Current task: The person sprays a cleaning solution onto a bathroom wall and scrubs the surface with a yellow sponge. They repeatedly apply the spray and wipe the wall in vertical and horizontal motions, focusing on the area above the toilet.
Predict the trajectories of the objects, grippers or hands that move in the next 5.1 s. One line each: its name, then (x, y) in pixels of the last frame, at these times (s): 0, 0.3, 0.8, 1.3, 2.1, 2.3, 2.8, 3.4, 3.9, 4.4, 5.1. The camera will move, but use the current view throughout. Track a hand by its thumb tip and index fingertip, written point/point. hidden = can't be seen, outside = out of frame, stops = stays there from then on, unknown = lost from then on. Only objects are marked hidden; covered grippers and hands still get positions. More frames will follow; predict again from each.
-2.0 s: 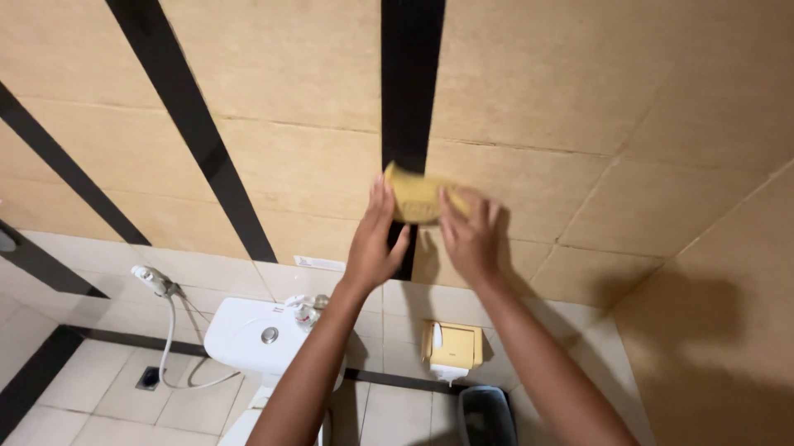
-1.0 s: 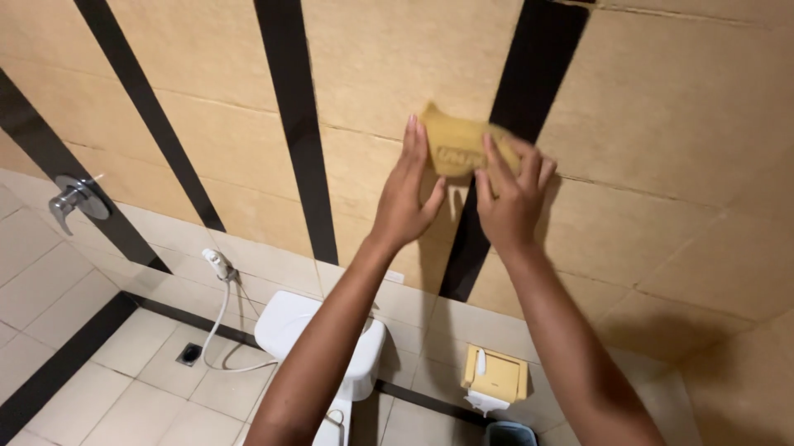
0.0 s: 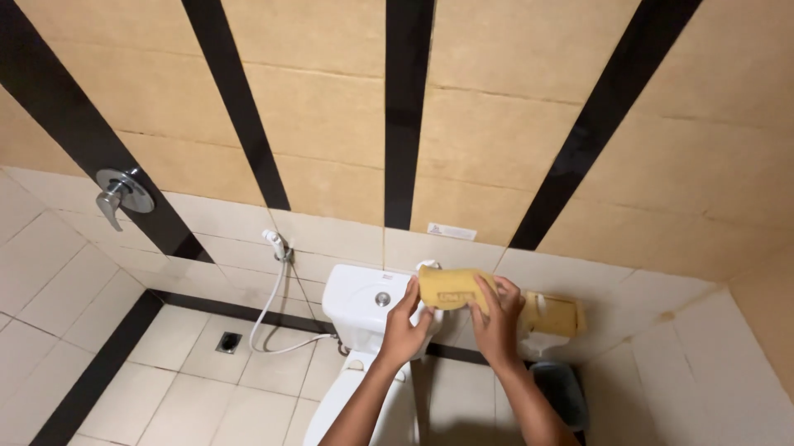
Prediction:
yellow sponge: (454, 289) (429, 281) (463, 213) (522, 88) (453, 196) (435, 160) (391, 122) (387, 212) (379, 117) (349, 164) (338, 181)
left hand: (431, 308)/(416, 276) (408, 303)/(392, 263) (439, 237)/(424, 192) (503, 129)/(492, 72) (443, 223)/(430, 189) (427, 190)/(405, 148) (379, 151)/(358, 107) (377, 239)/(368, 209) (364, 148)/(341, 101) (334, 191)/(322, 154) (322, 214)/(309, 176)
right hand: (471, 302)/(477, 274) (446, 303)/(462, 271) (480, 229)/(500, 205) (536, 105)/(556, 76) (468, 218)/(475, 191) (452, 177)/(458, 148) (403, 145)/(412, 115) (403, 221)/(403, 202) (397, 131)/(401, 102) (365, 184)/(363, 157) (352, 193)/(358, 170)

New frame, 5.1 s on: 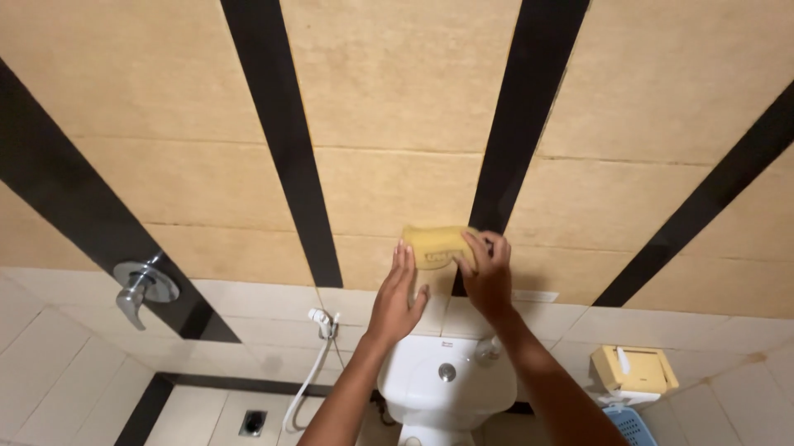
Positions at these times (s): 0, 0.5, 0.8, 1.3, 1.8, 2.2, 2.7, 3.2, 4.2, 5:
yellow sponge: (440, 247) (445, 145) (438, 171) (427, 177) (410, 199) (404, 224) (389, 196) (366, 227) (345, 202) (333, 225)
left hand: (424, 287)/(407, 243) (424, 186)/(397, 127) (417, 211)/(392, 159) (411, 211)/(381, 168) (397, 222)/(370, 191) (395, 247)/(371, 220) (372, 213)/(347, 190) (355, 244)/(331, 225) (328, 220)/(303, 198) (319, 241)/(297, 219)
right hand: (456, 258)/(464, 232) (466, 162)/(485, 127) (457, 191)/(469, 160) (447, 190)/(454, 163) (428, 217)/(431, 193) (424, 240)/(424, 220) (405, 213)/(409, 192) (391, 248)/(388, 228) (369, 220)/(363, 198) (357, 240)/(349, 220)

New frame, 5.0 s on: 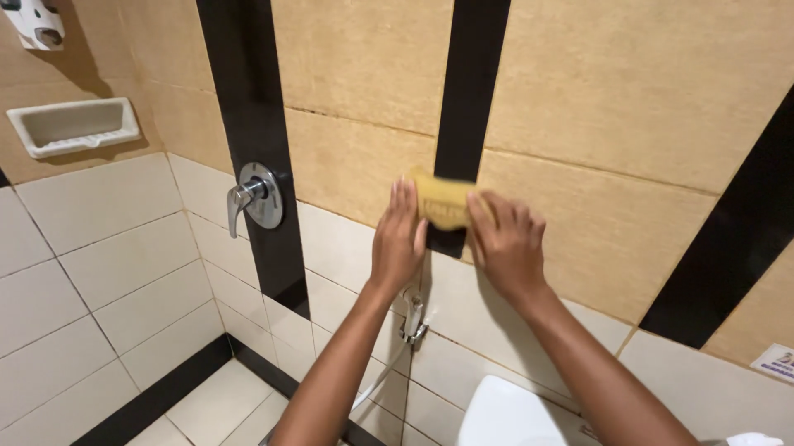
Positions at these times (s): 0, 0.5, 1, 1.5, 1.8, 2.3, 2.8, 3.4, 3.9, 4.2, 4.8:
yellow sponge: (448, 202) (444, 229) (464, 221) (493, 174) (466, 237) (407, 157) (350, 213) (341, 175) (388, 247) (461, 209) (468, 291)
left hand: (421, 221)/(408, 179) (426, 251)/(410, 213) (435, 237)/(425, 195) (461, 195)/(451, 150) (439, 253)/(432, 213) (381, 172)/(371, 129) (332, 229)/(320, 197) (321, 187)/(308, 150) (374, 266)/(359, 226) (441, 224)/(427, 178) (455, 311)/(443, 277)
right hand: (470, 233)/(471, 197) (470, 260)/(467, 228) (485, 253)/(487, 218) (517, 214)/(523, 171) (487, 273)/(490, 238) (424, 192)/(426, 153) (370, 243)/(362, 215) (359, 207)/(350, 173) (409, 274)/(402, 248) (482, 242)/(480, 209) (490, 325)/(486, 296)

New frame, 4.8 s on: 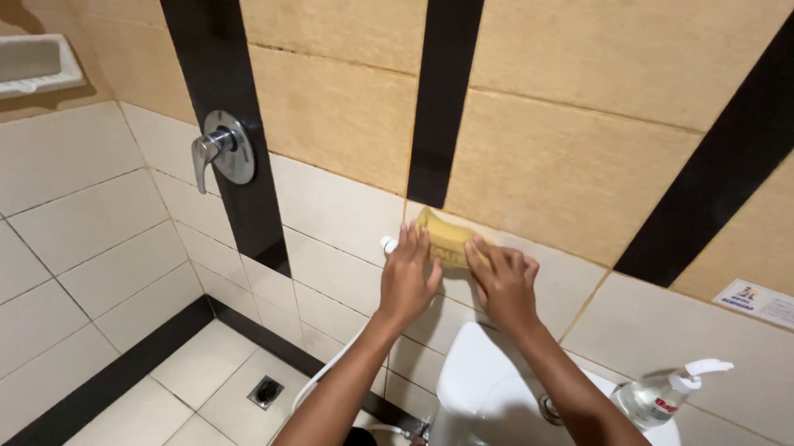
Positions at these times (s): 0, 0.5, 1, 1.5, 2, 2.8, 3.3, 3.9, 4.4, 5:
yellow sponge: (449, 240) (458, 178) (446, 126) (437, 154) (433, 161) (532, 132) outside outside outside outside
left hand: (436, 262)/(423, 227) (444, 193)/(424, 149) (427, 144)/(418, 99) (419, 172)/(408, 132) (417, 181)/(409, 146) (493, 154)/(469, 106) outside (781, 246)/(724, 204) outside/(732, 387) outside
right hand: (471, 275)/(467, 245) (485, 212)/(486, 178) (468, 168)/(470, 126) (460, 193)/(458, 158) (458, 195)/(452, 162) (565, 174)/(577, 107) outside outside outside outside

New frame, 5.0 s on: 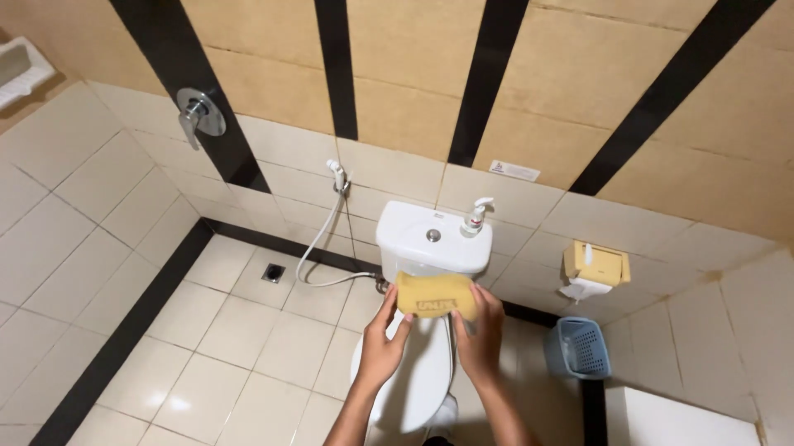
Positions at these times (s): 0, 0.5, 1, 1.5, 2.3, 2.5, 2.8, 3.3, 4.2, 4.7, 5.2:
yellow sponge: (435, 296) (451, 323) (496, 332) (529, 330) (487, 257) (472, 237) (466, 211) (487, 136) (470, 143) (472, 74) (458, 134)
left hand: (410, 316)/(395, 284) (421, 346)/(407, 306) (467, 354)/(450, 312) (503, 355)/(480, 315) (466, 280)/(445, 242) (453, 257)/(435, 222) (447, 228)/(434, 195) (471, 150)/(454, 117) (461, 161)/(434, 132) (458, 103)/(443, 61) (448, 157)/(434, 122)
right hand: (455, 313)/(472, 287) (470, 341)/(490, 314) (515, 351)/(535, 325) (548, 349)/(567, 323) (503, 272)/(521, 250) (488, 249)/(505, 226) (481, 227)/(496, 210) (499, 150)/(514, 135) (484, 151)/(489, 139) (489, 90)/(496, 70) (474, 144)/(479, 131)

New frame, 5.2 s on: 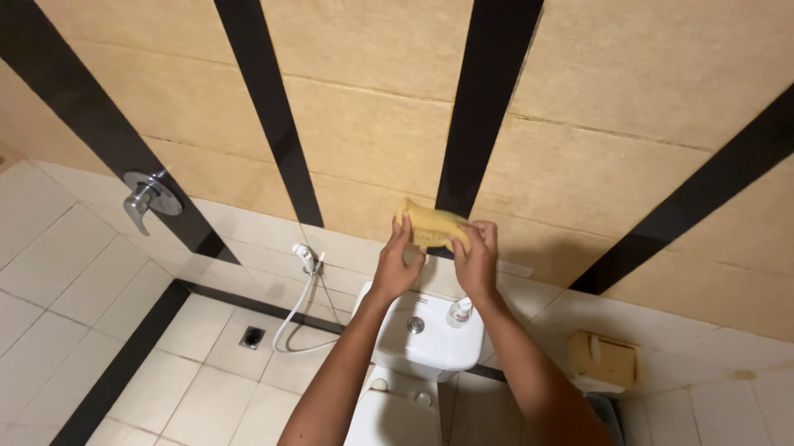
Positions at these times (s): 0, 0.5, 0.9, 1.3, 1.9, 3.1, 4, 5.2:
yellow sponge: (433, 227) (476, 75) (440, 208) (425, 280) (379, 362) outside outside (312, 319)
left hand: (422, 253)/(404, 211) (448, 119)/(426, 46) (428, 242)/(415, 200) (407, 309)/(390, 269) (356, 389)/(338, 349) outside outside (288, 337)/(289, 297)
right hand: (453, 240)/(458, 226) (504, 93)/(518, 65) (466, 224)/(466, 206) (445, 295)/(453, 277) (400, 379)/(414, 360) outside outside (319, 337)/(337, 324)

